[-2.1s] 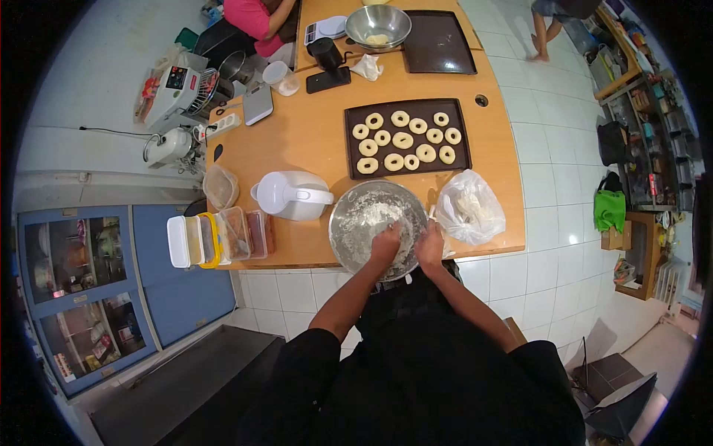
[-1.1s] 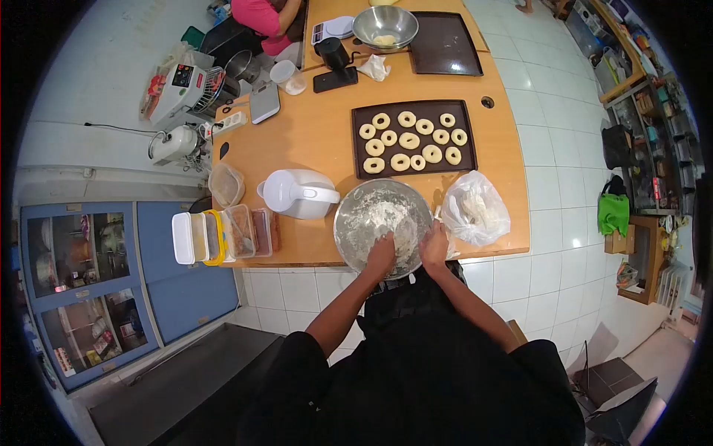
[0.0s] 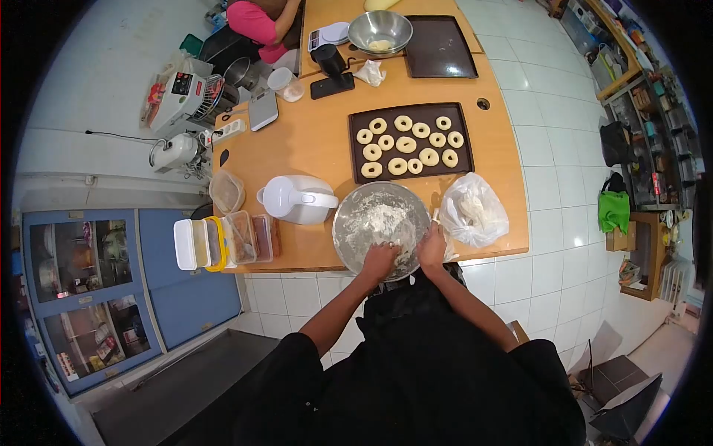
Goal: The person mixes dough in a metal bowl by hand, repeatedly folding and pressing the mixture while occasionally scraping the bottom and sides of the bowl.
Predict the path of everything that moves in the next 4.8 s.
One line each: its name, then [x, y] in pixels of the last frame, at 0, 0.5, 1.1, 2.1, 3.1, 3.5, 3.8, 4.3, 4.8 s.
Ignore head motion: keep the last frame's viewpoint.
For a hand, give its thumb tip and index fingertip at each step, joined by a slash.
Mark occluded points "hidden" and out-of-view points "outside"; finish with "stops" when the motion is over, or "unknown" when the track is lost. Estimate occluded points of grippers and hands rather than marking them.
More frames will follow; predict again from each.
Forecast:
lump of floury dough: [388, 244] [393, 223] [391, 238] [394, 219] [393, 221] [392, 241] [378, 239] [379, 241] [388, 220]
left hand: [392, 260]/[397, 249] [393, 231]/[396, 221] [390, 252]/[401, 237] [390, 233]/[394, 215] [393, 225]/[394, 213] [394, 255]/[400, 239] [382, 256]/[385, 241] [380, 258]/[385, 247] [383, 225]/[385, 209]

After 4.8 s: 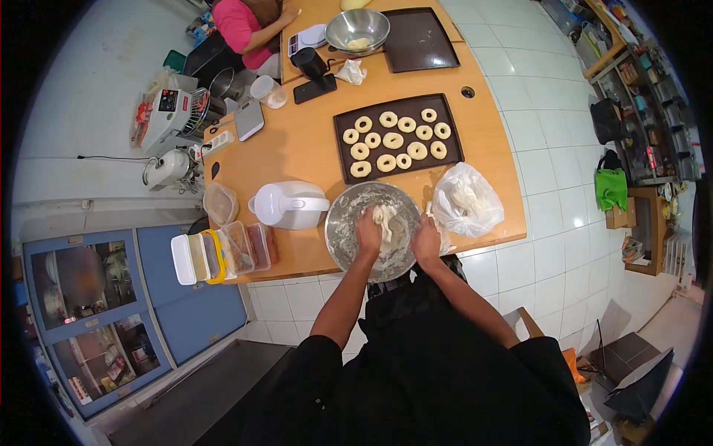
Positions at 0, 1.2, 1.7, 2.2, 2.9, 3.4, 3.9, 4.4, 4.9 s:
lump of floury dough: [381, 217] [382, 234] [383, 231] [377, 227] [378, 239] [380, 237] [380, 240] [376, 235] [385, 232]
left hand: [377, 224]/[377, 207] [377, 253]/[372, 225] [379, 238]/[379, 216] [370, 236]/[369, 218] [365, 243]/[370, 230] [370, 242]/[369, 221] [377, 249]/[373, 233] [370, 242]/[366, 227] [391, 246]/[381, 223]

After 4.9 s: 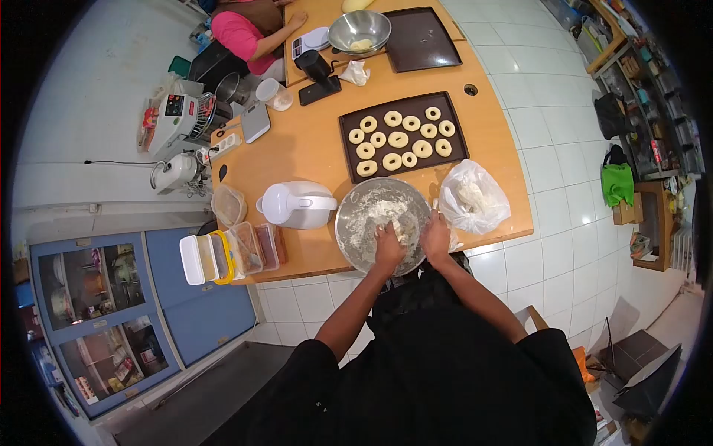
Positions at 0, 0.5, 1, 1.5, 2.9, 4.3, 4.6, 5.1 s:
lump of floury dough: [392, 230] [396, 226] [394, 211] [397, 224] [397, 229] [391, 213] [403, 251] [400, 235]
left hand: [398, 243]/[388, 221] [400, 237]/[392, 218] [401, 215]/[391, 203] [407, 242]/[399, 215] [407, 250]/[404, 226] [405, 224]/[390, 204] [406, 263]/[406, 240] [409, 240]/[400, 230]

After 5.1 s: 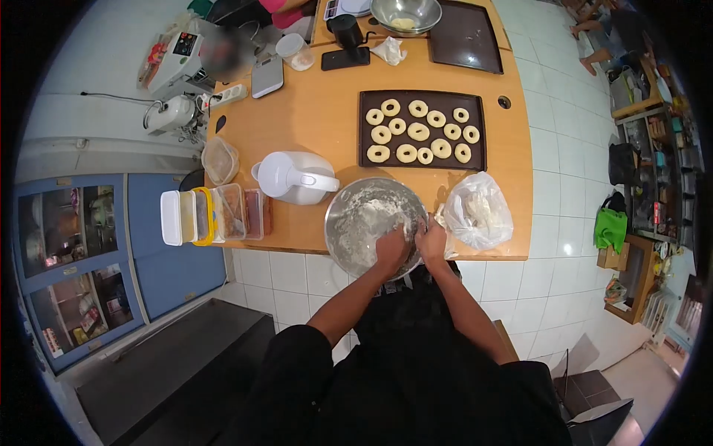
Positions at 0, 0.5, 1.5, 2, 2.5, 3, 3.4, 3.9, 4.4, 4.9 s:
lump of floury dough: [398, 232] [388, 207] [388, 245] [387, 216] [384, 213] [386, 248] [386, 239] [390, 211] [385, 203] [383, 245]
left hand: [406, 239]/[398, 226] [397, 209]/[381, 196] [399, 250]/[394, 245] [395, 212]/[385, 198] [401, 222]/[386, 200] [388, 254]/[391, 243] [396, 245]/[389, 239] [399, 213]/[393, 197] [398, 204]/[384, 186] [393, 265]/[392, 241]

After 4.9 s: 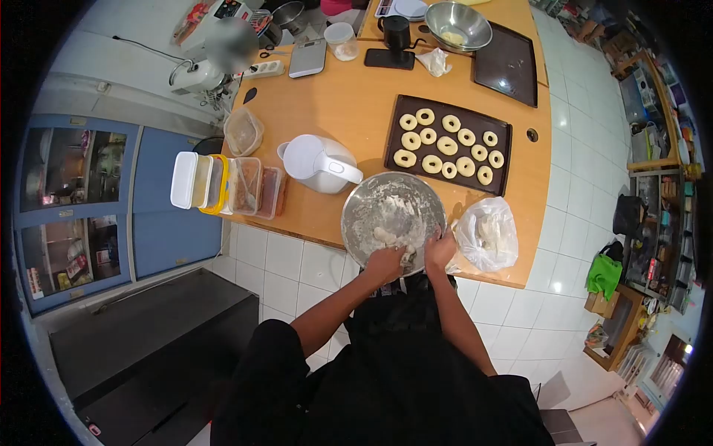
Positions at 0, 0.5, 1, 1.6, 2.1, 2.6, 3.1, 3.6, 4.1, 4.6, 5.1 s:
lump of floury dough: [393, 248] [401, 234] [402, 222] [387, 217] [403, 225] [402, 225] [403, 219] [401, 204] [397, 224] [396, 237] [401, 216]
left hand: [399, 269]/[403, 246] [405, 247]/[407, 229] [400, 231]/[406, 213] [394, 233]/[394, 214] [409, 237]/[400, 224] [414, 228]/[403, 219] [410, 227]/[407, 209] [411, 206]/[399, 188] [399, 252]/[408, 223] [400, 248]/[396, 238] [410, 222]/[402, 204]

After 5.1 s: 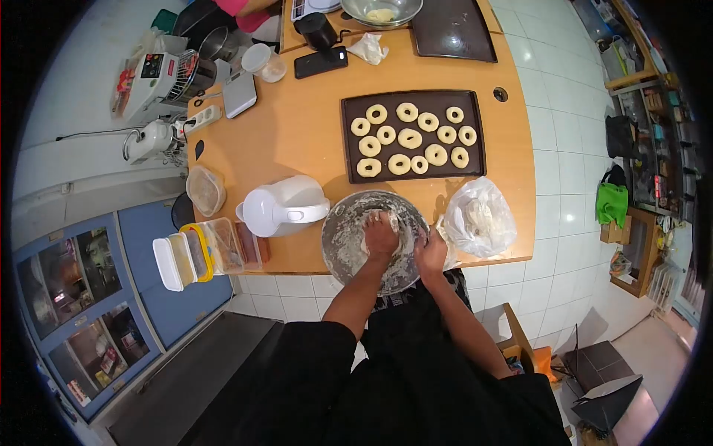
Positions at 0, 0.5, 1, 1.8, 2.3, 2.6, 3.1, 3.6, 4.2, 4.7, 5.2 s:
lump of floury dough: [383, 226] [380, 218] [379, 240] [386, 237] [377, 217] [377, 220] [383, 269] [379, 246] [377, 255] [385, 225] [381, 230]
left hand: [395, 230]/[381, 214] [392, 219]/[376, 205] [396, 265]/[389, 237] [394, 244]/[390, 232] [389, 216]/[372, 198] [395, 230]/[378, 206] [385, 283]/[391, 267] [384, 255]/[378, 247] [384, 264]/[375, 264] [393, 229]/[385, 215] [392, 236]/[380, 213]

